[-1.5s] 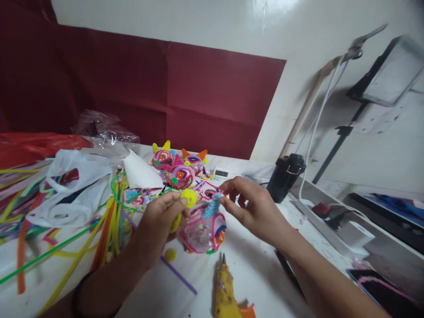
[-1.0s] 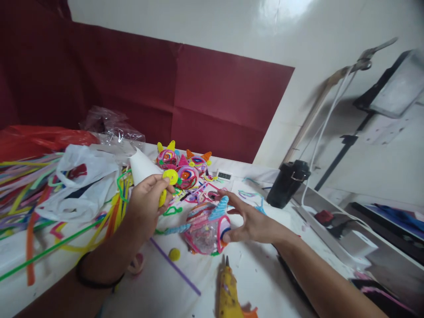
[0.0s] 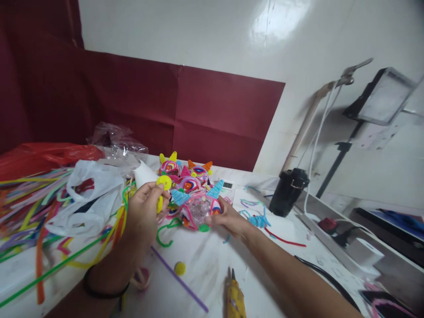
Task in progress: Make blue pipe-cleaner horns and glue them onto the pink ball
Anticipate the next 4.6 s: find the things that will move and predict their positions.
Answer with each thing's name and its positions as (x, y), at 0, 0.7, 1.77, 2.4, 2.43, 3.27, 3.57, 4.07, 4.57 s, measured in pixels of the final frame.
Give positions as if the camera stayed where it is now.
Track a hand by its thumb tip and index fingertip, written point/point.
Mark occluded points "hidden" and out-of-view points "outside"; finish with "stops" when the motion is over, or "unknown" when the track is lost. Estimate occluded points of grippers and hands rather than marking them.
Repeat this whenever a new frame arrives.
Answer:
pink ball with blue horns: (200, 211) (185, 203) (189, 208) (194, 213) (195, 214) (202, 213) stops
bunch of yellow pipe-cleaner coils: (162, 188) (160, 187) (175, 192) (182, 198) (183, 198) (194, 204) (213, 214) (236, 233) (234, 241)
left hand: (166, 188)/(163, 194) (164, 187)/(162, 193) (175, 194)/(172, 201) (180, 198)/(177, 204) (180, 198)/(177, 204) (190, 203)/(185, 208) (203, 213)/(198, 220) (221, 231)/(214, 240) (218, 239)/(217, 232)
right hand: (207, 221)/(206, 197) (190, 209)/(193, 193) (195, 214)/(195, 200) (200, 219)/(199, 208) (200, 220)/(200, 210) unknown

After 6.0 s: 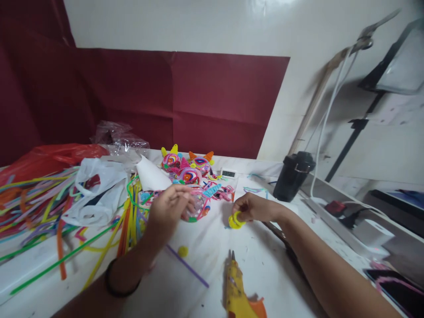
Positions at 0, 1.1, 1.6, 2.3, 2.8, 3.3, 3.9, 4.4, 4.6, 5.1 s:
purple pipe cleaner: (179, 257) (180, 261) (188, 237) (199, 198) (197, 193) (202, 191) (200, 193) (198, 194) (199, 193) (197, 196)
left hand: (190, 196)/(191, 192) (153, 223)/(149, 232) unknown
right hand: (241, 220)/(235, 221) (242, 214)/(235, 210) (204, 224)/(202, 242) (224, 202)/(225, 213) (227, 193)/(230, 202) (228, 195)/(226, 197) (222, 195)/(226, 204) (217, 196)/(218, 200) (216, 193)/(219, 199) (215, 197)/(218, 202)

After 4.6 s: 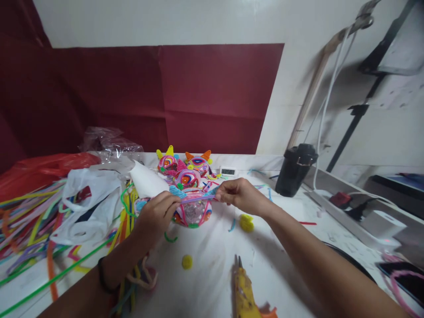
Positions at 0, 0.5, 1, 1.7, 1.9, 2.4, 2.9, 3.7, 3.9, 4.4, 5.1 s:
purple pipe cleaner: (199, 199) (197, 201) (195, 201) (197, 193) (197, 194) (203, 195) (204, 197) (205, 200) (210, 213) (204, 214) (203, 212)
left hand: (178, 202)/(182, 206) (176, 203)/(179, 204) (177, 204)/(180, 203) (177, 207)/(170, 193) (180, 211)/(172, 191) (183, 213)/(182, 192) (184, 224)/(186, 192) (189, 227)/(184, 196) (191, 226)/(185, 200) (191, 227)/(186, 200) (194, 231)/(188, 199)
right hand: (217, 198)/(220, 203) (216, 201)/(219, 206) (212, 202)/(217, 207) (220, 194)/(224, 200) (221, 196)/(226, 201) (222, 197)/(227, 201) (222, 198)/(228, 203) (224, 201)/(226, 205) (229, 210)/(226, 216) (218, 216)/(220, 219) (218, 216)/(219, 218)

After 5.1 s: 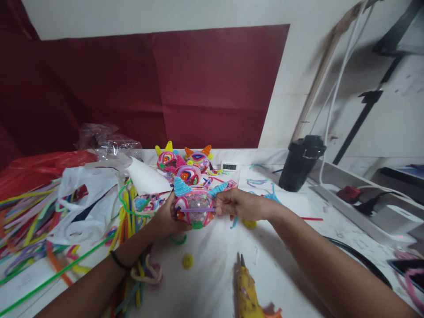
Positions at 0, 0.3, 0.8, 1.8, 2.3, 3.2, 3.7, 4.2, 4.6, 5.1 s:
pink ball with blue horns: (195, 208) (195, 208) (194, 207) (190, 202) stops
purple pipe cleaner: (202, 209) (202, 208) (203, 205) (258, 209) stops
yellow hot glue gun: (247, 293) (247, 293) (247, 293) (247, 293) (247, 293) hidden hidden (214, 285) (192, 262) (190, 247)
left hand: (194, 229)/(187, 196) (194, 228)/(188, 197) (191, 221)/(186, 190) (189, 205)/(176, 178) (187, 203)/(167, 181) (184, 203)/(177, 181) (183, 205)/(189, 192) (185, 207)/(191, 193) (188, 208)/(192, 194) (188, 209)/(193, 194)
right hand: (219, 213)/(219, 215) (217, 211)/(220, 214) (215, 210)/(219, 211) (250, 198)/(246, 198) (261, 286)/(253, 270) unknown

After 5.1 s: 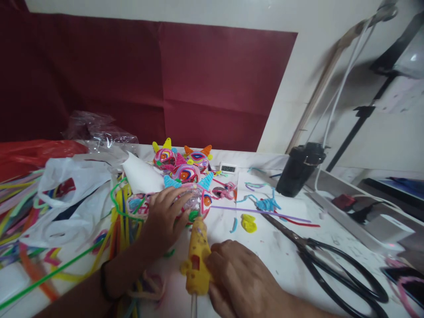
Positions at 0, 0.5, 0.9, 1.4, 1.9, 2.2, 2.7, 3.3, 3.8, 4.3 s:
yellow hot glue gun: (198, 254) (198, 250) (197, 252) (198, 251) (199, 253) (199, 256) (202, 255) (206, 252) stops
right hand: (212, 277)/(204, 267) (211, 272)/(205, 264) (212, 274)/(206, 267) (214, 274)/(209, 269) (214, 274)/(210, 267) (213, 278)/(209, 270) (214, 278)/(211, 268) (220, 276)/(216, 267) (220, 276)/(214, 268) (223, 271)/(216, 263)

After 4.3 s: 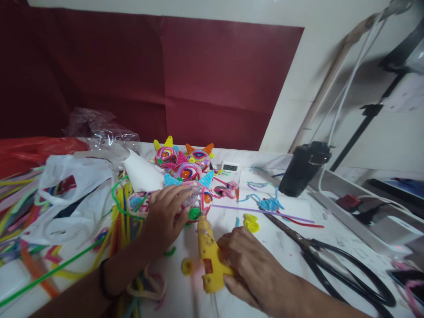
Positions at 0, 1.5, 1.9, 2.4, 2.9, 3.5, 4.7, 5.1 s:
yellow hot glue gun: (210, 254) (223, 281) stops
left hand: (188, 208)/(194, 193) (188, 208)/(193, 195) (187, 208)/(191, 200) (188, 208)/(192, 200) (187, 208)/(193, 202) (193, 215)/(198, 204) stops
right hand: (225, 272)/(219, 263) (238, 310)/(244, 306) (223, 224)/(220, 220) (207, 208)/(206, 207) (206, 211)/(201, 209) (205, 209)/(201, 209) (205, 207)/(203, 205) (205, 207)/(206, 209)

